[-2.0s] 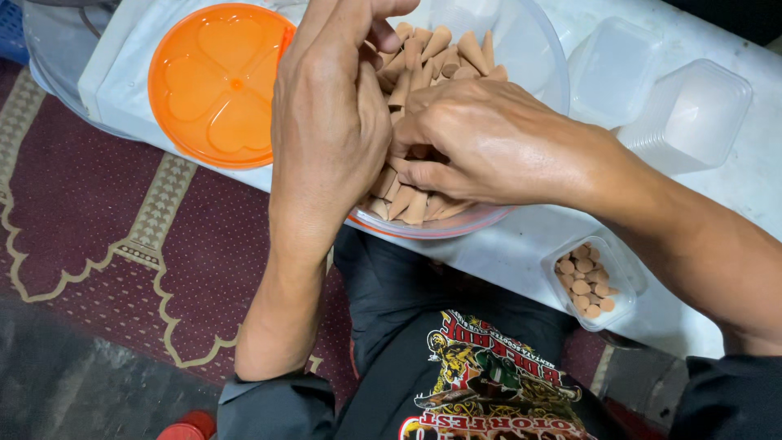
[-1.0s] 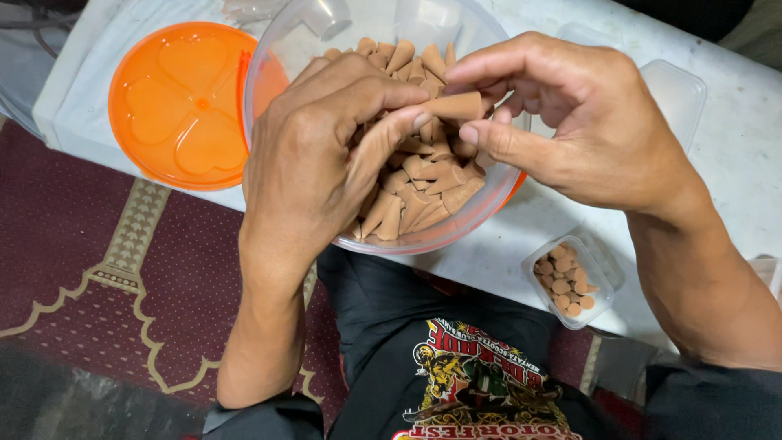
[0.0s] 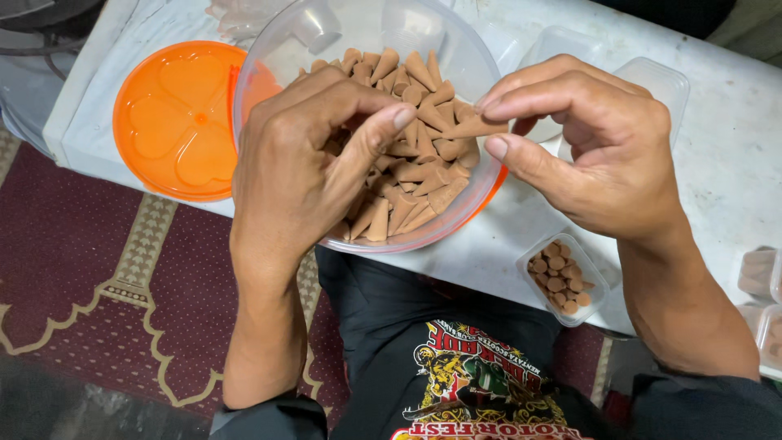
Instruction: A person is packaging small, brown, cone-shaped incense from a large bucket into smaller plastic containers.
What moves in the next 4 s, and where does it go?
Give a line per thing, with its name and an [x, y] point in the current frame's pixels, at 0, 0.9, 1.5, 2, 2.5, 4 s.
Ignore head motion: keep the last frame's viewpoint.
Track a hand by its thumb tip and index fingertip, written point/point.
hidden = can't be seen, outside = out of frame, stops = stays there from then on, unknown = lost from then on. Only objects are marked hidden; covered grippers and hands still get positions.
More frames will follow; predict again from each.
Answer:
small clear plastic container of incense cones: [561, 279] [561, 279] [567, 274] [578, 274] [578, 275] [573, 280]
brown incense cone: [475, 127] [635, 255] [609, 270] [626, 279] [620, 274] hidden
left hand: [406, 110]/[396, 117] [640, 237]/[627, 232] [575, 233]/[587, 217] [579, 255]/[577, 233] [587, 257]/[589, 241] [611, 263]/[607, 247]
right hand: [486, 137]/[496, 114] [636, 260]/[660, 248] [606, 273]/[627, 265] [628, 283]/[645, 277] [615, 274]/[622, 267] [613, 281]/[631, 266]

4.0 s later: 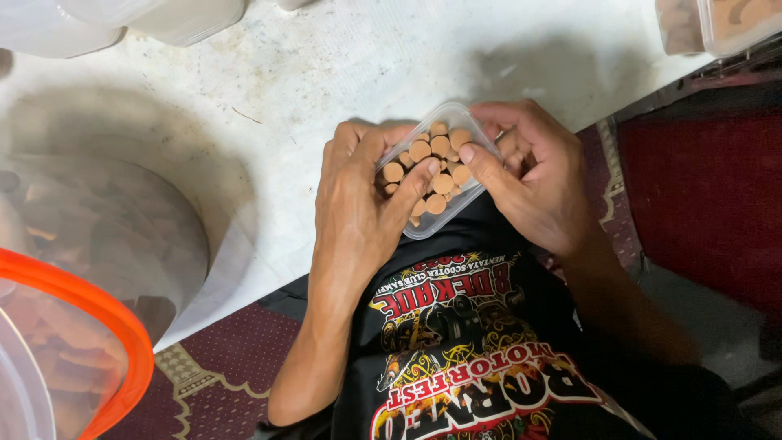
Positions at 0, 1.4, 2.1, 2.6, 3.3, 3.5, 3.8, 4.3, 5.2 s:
small clear plastic container of incense cones: [435, 169] [477, 150] [482, 148] [476, 150] [477, 148] stops
left hand: [430, 163]/[420, 131] [485, 146]/[475, 102] [476, 122]/[485, 115] [486, 140]/[480, 99] [455, 166]/[455, 107] [456, 161]/[459, 106] [447, 147]/[450, 106] [444, 154]/[447, 106] [439, 157]/[444, 111]
right hand: [467, 151]/[474, 116] [526, 134]/[540, 111] [484, 150]/[480, 146] [518, 140]/[532, 111] [489, 159]/[520, 106] [486, 157]/[513, 102] [488, 152]/[513, 101] [470, 167]/[506, 92] [515, 151]/[536, 79]

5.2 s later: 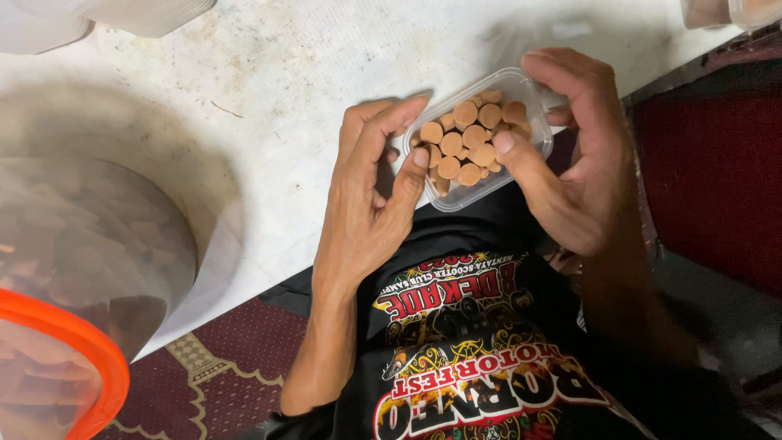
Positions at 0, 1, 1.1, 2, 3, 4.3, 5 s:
left hand: [421, 153]/[427, 102] [434, 154]/[441, 98] [433, 153]/[441, 98] [433, 152]/[440, 97] [444, 144]/[435, 89] [439, 146]/[446, 88] [458, 144]/[437, 91]
right hand: [507, 144]/[528, 63] [470, 140]/[492, 68] [473, 137]/[495, 65] [509, 111]/[511, 61] [509, 111]/[521, 60] [477, 133]/[499, 64] [500, 129]/[506, 97]

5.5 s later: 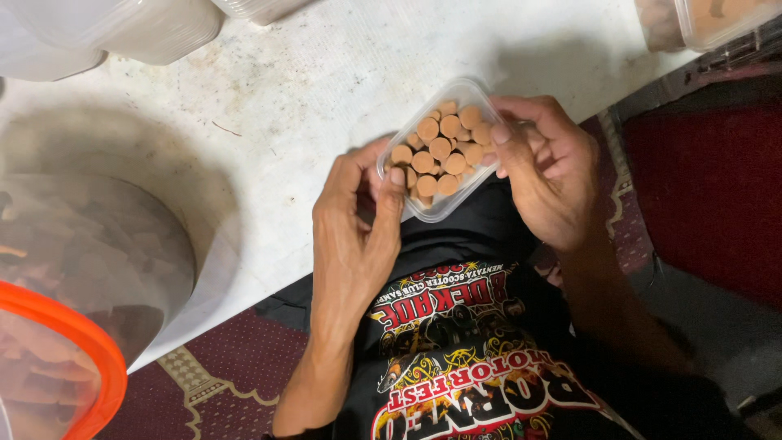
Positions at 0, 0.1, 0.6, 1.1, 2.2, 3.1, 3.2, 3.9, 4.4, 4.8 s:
small clear plastic container of incense cones: [441, 149] [441, 146] [436, 153] [427, 151] [419, 136] [409, 137] [408, 136] [422, 135] [423, 137] [419, 145]
left hand: [395, 171]/[395, 142] [403, 196]/[401, 169] [380, 132]/[386, 105] [369, 162]/[375, 131] [395, 160]/[366, 85] [371, 155]/[361, 87] [371, 155]/[361, 87] [389, 160]/[361, 86] [402, 165]/[361, 88] [380, 153]/[369, 99]
right hand: [494, 130]/[492, 107] [488, 117]/[491, 86] [487, 161]/[481, 139] [486, 154]/[480, 135] [438, 145]/[451, 83] [400, 145]/[410, 162] [402, 147]/[405, 160] [482, 122]/[483, 82] [453, 141]/[470, 77] [423, 153]/[441, 80]

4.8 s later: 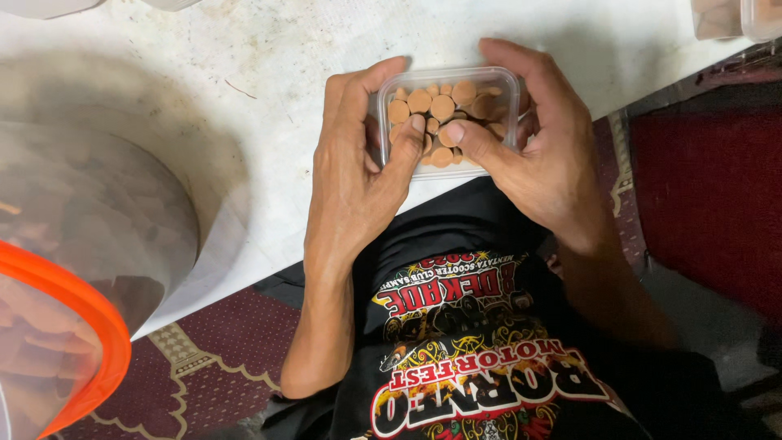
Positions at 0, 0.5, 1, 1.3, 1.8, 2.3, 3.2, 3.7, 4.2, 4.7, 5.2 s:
small clear plastic container of incense cones: [447, 121] [447, 122] [446, 122] [447, 122] [447, 130] [428, 132] [411, 154] stops
brown incense cone: hidden hidden hidden hidden hidden hidden hidden hidden outside [73, 287] [455, 130]
left hand: [412, 125]/[405, 63] [413, 117]/[405, 65] [400, 139]/[406, 67] [399, 141]/[405, 69] [384, 134]/[392, 90] [363, 136]/[371, 92] unknown
right hand: [453, 129]/[481, 49] [500, 124]/[511, 62] [478, 123]/[495, 56] [456, 131]/[483, 52] [517, 102]/[506, 68] [495, 96]/[479, 67] outside outside outside [66, 303]/[90, 274] [464, 104]/[484, 116]

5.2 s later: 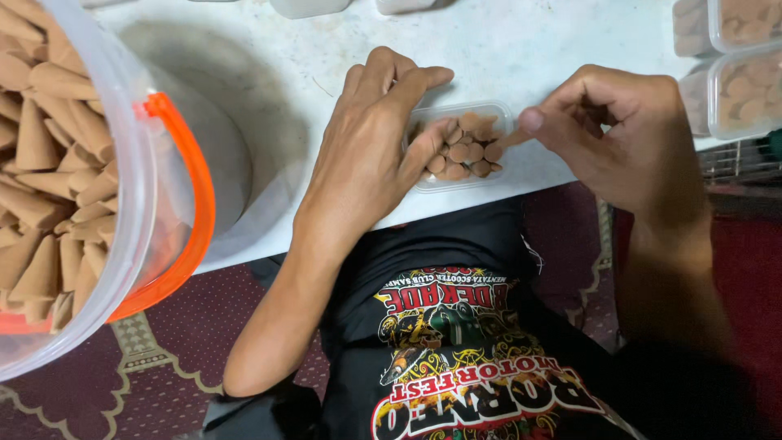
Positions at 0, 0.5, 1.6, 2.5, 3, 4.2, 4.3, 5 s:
small clear plastic container of incense cones: [457, 147] [465, 142] [461, 147] [470, 143] [467, 140] [471, 151] stops
brown incense cone: [512, 138] [496, 147] [477, 161] hidden hidden hidden hidden hidden
left hand: [447, 123]/[446, 75] [464, 138]/[463, 91] [455, 137]/[453, 96] [461, 137]/[446, 85] [468, 141]/[447, 86] [464, 185]/[433, 126] [467, 187]/[437, 128] [464, 177]/[425, 98]
right hand: [525, 118]/[537, 131] [484, 155]/[495, 143] [486, 158]/[475, 145] [480, 161]/[502, 112] [479, 154]/[502, 109] [488, 171]/[517, 111] [487, 172]/[513, 109] [479, 167]/[503, 101]

